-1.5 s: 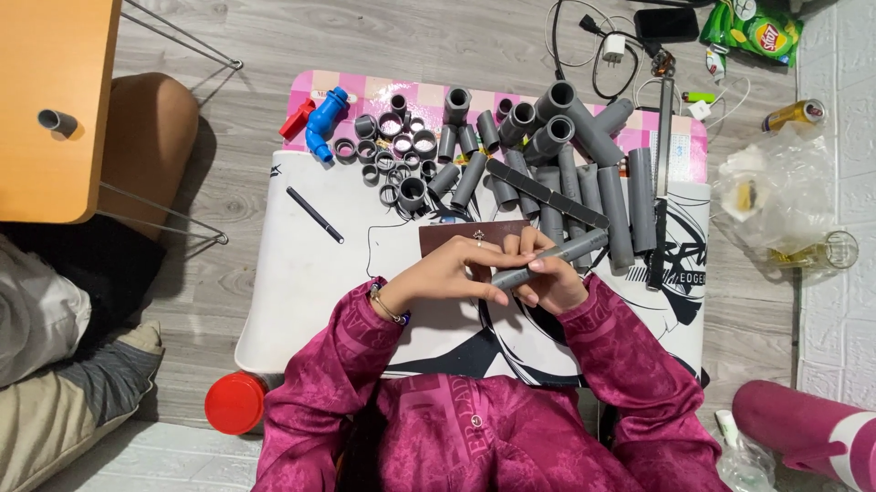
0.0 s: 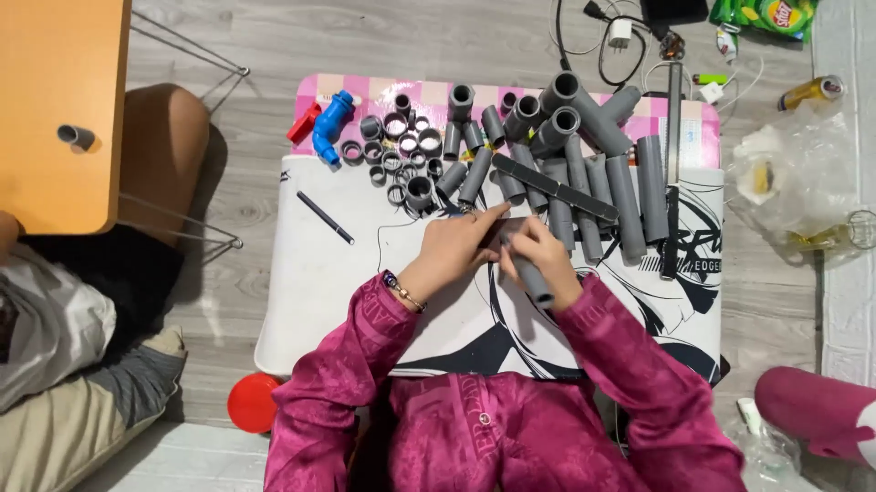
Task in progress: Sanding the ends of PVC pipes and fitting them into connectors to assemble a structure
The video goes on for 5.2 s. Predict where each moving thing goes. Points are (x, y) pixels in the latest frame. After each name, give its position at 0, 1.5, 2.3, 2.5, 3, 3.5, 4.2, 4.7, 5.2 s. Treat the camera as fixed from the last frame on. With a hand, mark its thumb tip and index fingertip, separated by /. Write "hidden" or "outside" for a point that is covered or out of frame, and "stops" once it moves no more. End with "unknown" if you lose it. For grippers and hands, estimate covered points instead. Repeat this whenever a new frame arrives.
gray PVC pipe with angled end: (527, 271) (560, 239) (559, 237) (560, 237) (553, 229) (561, 233) (560, 215) (566, 227) (584, 249)
left hand: (494, 257)/(503, 203) (499, 247)/(524, 230) (502, 267)/(501, 217) (500, 265)/(498, 218) (499, 266)/(498, 218) (498, 267)/(497, 215) (502, 267)/(501, 217) (503, 267)/(500, 214) (502, 267)/(504, 202)
right hand: (514, 244)/(522, 250) (614, 216)/(597, 196) (541, 244)/(530, 233) (534, 240)/(518, 236) (523, 230)/(511, 228) (520, 256)/(520, 241) (517, 230)/(517, 225) (521, 239)/(522, 230) (539, 263)/(532, 253)

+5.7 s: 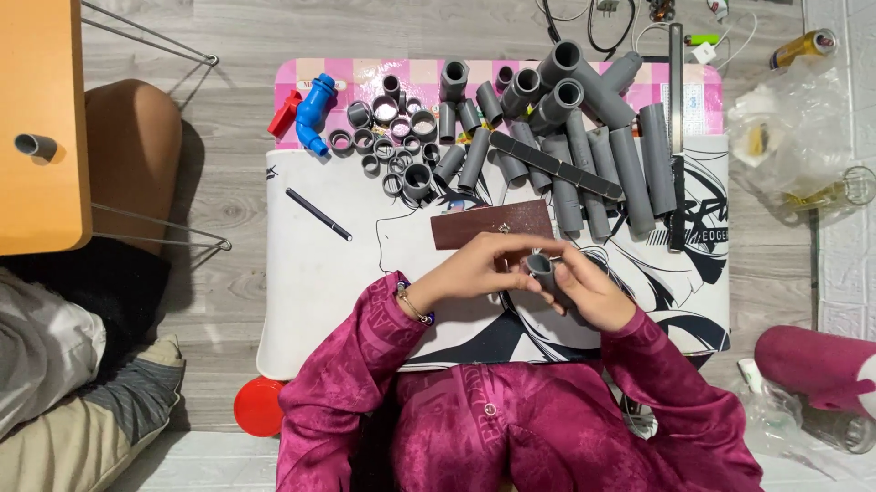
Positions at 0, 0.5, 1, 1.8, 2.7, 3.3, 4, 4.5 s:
gray PVC pipe with angled end: (550, 280) (546, 302) (565, 211) (573, 239) (574, 216) (587, 242) (580, 267) (575, 253)
left hand: (536, 290)/(553, 243) (524, 293)/(555, 286) (500, 251)/(489, 217) (504, 252)/(491, 217) (510, 227)/(510, 220) (516, 235)/(515, 228) (522, 238)/(495, 245) (517, 236)/(489, 245)
right hand: (562, 262)/(533, 244) (556, 296)/(554, 303) (525, 214)/(513, 206) (518, 223)/(527, 229) (599, 233)/(574, 195) (558, 248)/(536, 225) (539, 256)/(525, 232) (541, 257)/(525, 227)

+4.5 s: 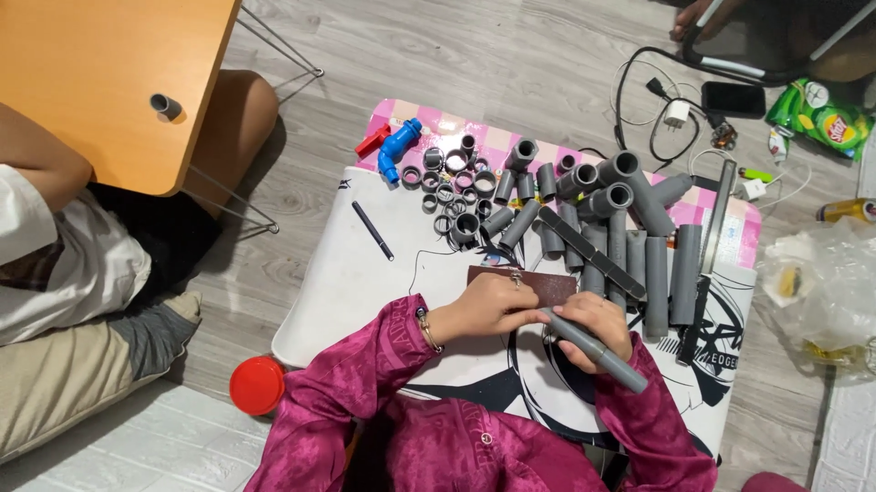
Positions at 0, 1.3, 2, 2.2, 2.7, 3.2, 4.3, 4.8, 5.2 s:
gray PVC pipe with angled end: (594, 350) (603, 342) (574, 332) (570, 343) (557, 343) (567, 336) (568, 337) (565, 346) (557, 337)
left hand: (545, 316)/(516, 315) (545, 307)/(533, 301) (532, 311)/(541, 281) stops
right hand: (560, 342)/(553, 310) (572, 334)/(568, 301) (551, 307)/(558, 296) (541, 317)/(550, 309) (544, 307)/(550, 304) (549, 300)/(555, 296) (549, 305)/(555, 302) (542, 316)/(547, 310) (540, 306)/(545, 300)

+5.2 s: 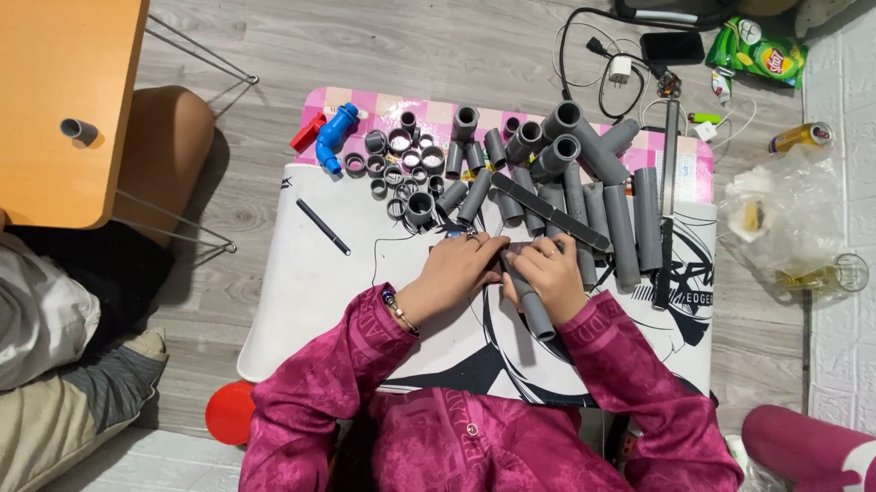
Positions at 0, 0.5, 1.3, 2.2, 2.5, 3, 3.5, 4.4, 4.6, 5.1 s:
gray PVC pipe with angled end: (527, 294) (563, 299) (574, 281) (508, 203) (443, 220) (456, 214) (463, 223) (489, 232) stops
long black sanding file: (550, 210) (550, 210) (550, 210) (555, 212) (554, 226) (547, 244) (532, 278) (550, 265) (541, 272) (517, 288)
left hand: (498, 277)/(503, 238) (500, 280)/(504, 240) (524, 313)/(545, 299) (498, 250)/(481, 189) (490, 238)/(497, 217) (493, 237)/(502, 215) (493, 247)/(499, 234) (508, 267)/(506, 211) stops
right hand: (505, 266)/(510, 259) (529, 286)/(530, 279) (563, 287)/(536, 276) (571, 226)/(577, 216) (585, 224)/(592, 221) (577, 249)/(582, 248) (572, 280)/(578, 270) (581, 253)/(598, 236) (574, 262)/(590, 249) (546, 277)/(557, 269)

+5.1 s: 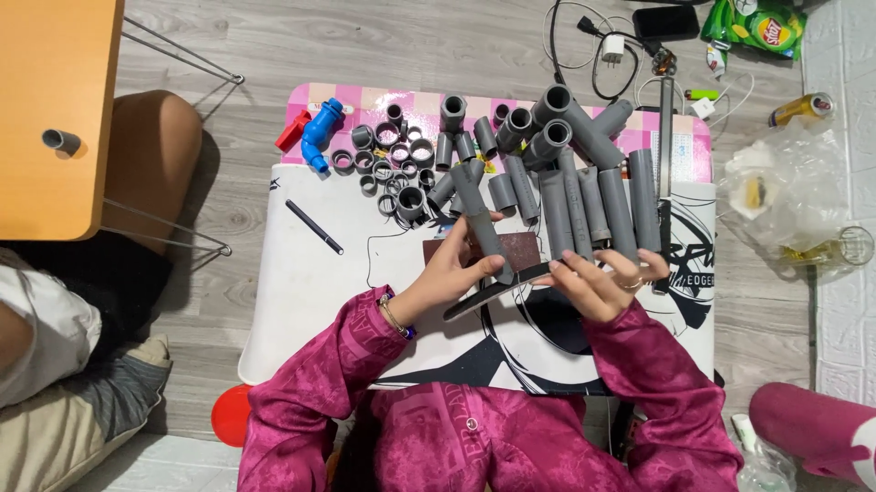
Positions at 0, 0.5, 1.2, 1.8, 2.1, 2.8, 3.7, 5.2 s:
gray PVC pipe with angled end: (482, 224) (470, 215) (483, 225) (487, 233) (493, 229) (479, 237) (474, 234) (468, 245)
long black sanding file: (511, 283) (613, 229) (566, 249) (556, 264) (628, 237) (565, 252) (523, 299) (512, 299)
left hand: (503, 256)/(499, 209) (491, 243)/(490, 201) (502, 264)/(504, 216) (507, 269)/(510, 215) (509, 273)/(507, 218) (502, 268)/(509, 242) (496, 257)/(502, 235) (513, 263)/(502, 243)
right hand: (540, 270)/(551, 261) (644, 216)/(649, 216) (608, 243)/(704, 223) (595, 251)/(606, 238) (694, 220)/(715, 211) (556, 252)/(567, 242) (534, 252)/(532, 257) (531, 255)/(532, 257)

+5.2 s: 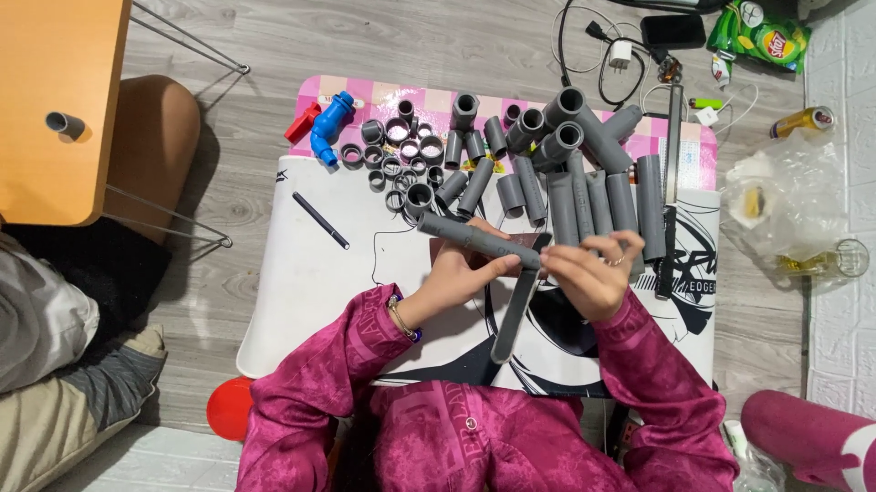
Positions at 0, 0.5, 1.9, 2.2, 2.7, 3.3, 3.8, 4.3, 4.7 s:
gray PVC pipe with angled end: (479, 242) (480, 242) (424, 171) (342, 164) (471, 212) (486, 232) (488, 229) (441, 240) (466, 230)
long black sanding file: (521, 298) (533, 279) (563, 280) (588, 292) (568, 282) (543, 286) (545, 281) (552, 280) (552, 288)
left hand: (524, 261)/(513, 242) (525, 266)/(517, 245) (420, 184)/(441, 189) (372, 175)/(373, 166) (487, 249)/(490, 199) (510, 279)/(494, 250) (507, 274)/(500, 240) (484, 281)/(482, 267) (487, 257)/(491, 243)
right hand: (542, 255)/(542, 257) (554, 235)/(552, 244) (573, 246)/(570, 249) (581, 257)/(569, 253) (579, 238)/(571, 240) (550, 273)/(550, 246) (553, 268)/(554, 243) (580, 241)/(566, 239) (564, 257)/(561, 245)

